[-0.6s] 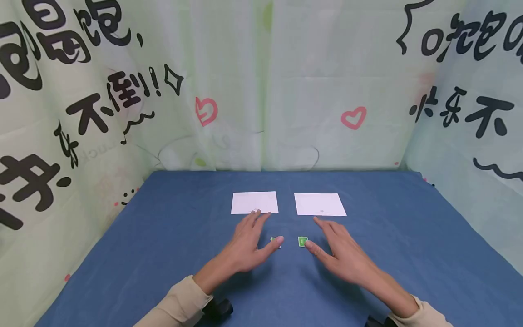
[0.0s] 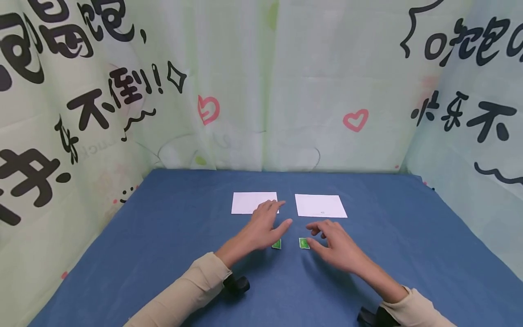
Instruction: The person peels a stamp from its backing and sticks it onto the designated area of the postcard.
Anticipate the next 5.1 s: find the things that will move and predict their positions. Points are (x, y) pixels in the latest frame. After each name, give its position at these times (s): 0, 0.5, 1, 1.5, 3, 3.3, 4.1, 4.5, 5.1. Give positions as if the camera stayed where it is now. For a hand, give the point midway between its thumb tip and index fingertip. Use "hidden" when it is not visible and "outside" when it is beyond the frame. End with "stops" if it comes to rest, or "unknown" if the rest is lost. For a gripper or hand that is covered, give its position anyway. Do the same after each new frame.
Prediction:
left hand: (294, 211) (299, 204) (311, 204) (312, 210) (309, 211) (311, 212) (308, 225) (304, 237) (309, 242)
right hand: (313, 233) (307, 234) (308, 237) (307, 241) (310, 242) (312, 241) (316, 239) (316, 241) (313, 246)

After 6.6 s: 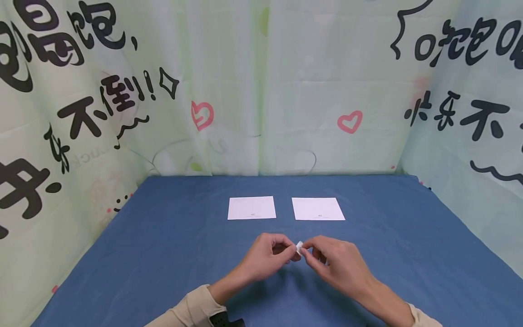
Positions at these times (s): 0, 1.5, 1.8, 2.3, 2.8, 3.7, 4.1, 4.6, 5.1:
green postage stamp: (299, 248) (296, 249) (297, 252) (299, 253) (302, 250) (314, 243) (316, 239) (319, 232) (322, 229)
white stamp backing paper: hidden (298, 249) (299, 253) (312, 269) stops
left hand: (305, 249) (299, 250) (301, 252) (302, 255) (305, 250) (314, 232) (317, 221) (314, 214) (308, 209)
right hand: (308, 251) (308, 255) (307, 256) (310, 256) (310, 253) (322, 242) (324, 239) (326, 232) (329, 229)

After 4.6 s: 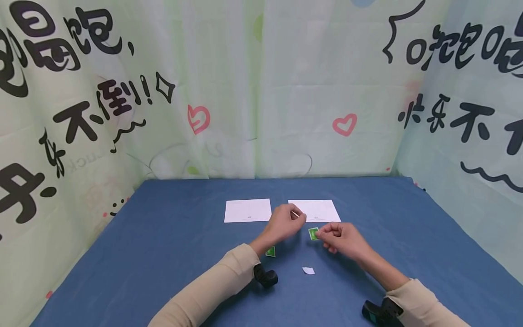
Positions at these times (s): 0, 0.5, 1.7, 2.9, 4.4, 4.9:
green postage stamp: (315, 233) (317, 230) (328, 215) (331, 203) stops
right hand: (322, 234) (325, 231) (335, 216) (338, 206) stops

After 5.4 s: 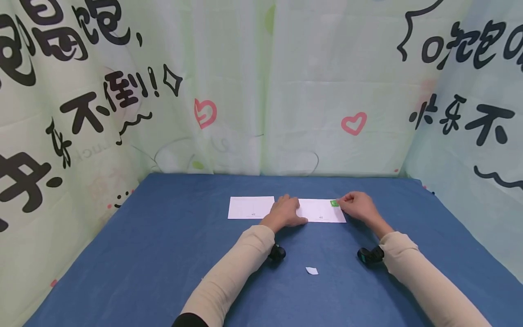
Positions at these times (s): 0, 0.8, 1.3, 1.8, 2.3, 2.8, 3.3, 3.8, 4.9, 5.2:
left hand: (308, 213) (308, 213) (308, 213) (308, 213) (308, 213) (308, 213) (308, 213) (308, 213) (301, 216) (296, 219)
right hand: (344, 203) (332, 207) (332, 208) (332, 209) (331, 210) (332, 210) (333, 213) (334, 213) (333, 226) (328, 230)

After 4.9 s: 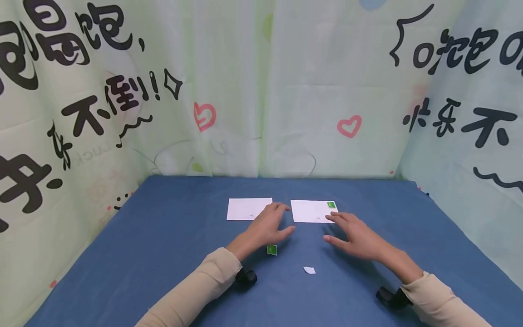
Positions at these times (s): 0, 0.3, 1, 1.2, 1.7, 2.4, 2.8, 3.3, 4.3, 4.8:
left hand: (298, 217) (294, 220) (272, 218) (266, 218) (254, 216) (242, 212) stops
right hand: (330, 226) (326, 230) (307, 232) (300, 233) (288, 237) (284, 237) (282, 241) stops

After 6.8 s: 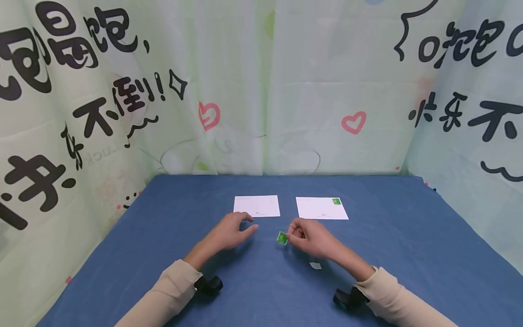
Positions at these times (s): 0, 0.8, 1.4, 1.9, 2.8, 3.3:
left hand: (263, 223) (284, 239) (289, 238) stops
right hand: (295, 236) (296, 237) (295, 239) (292, 242) stops

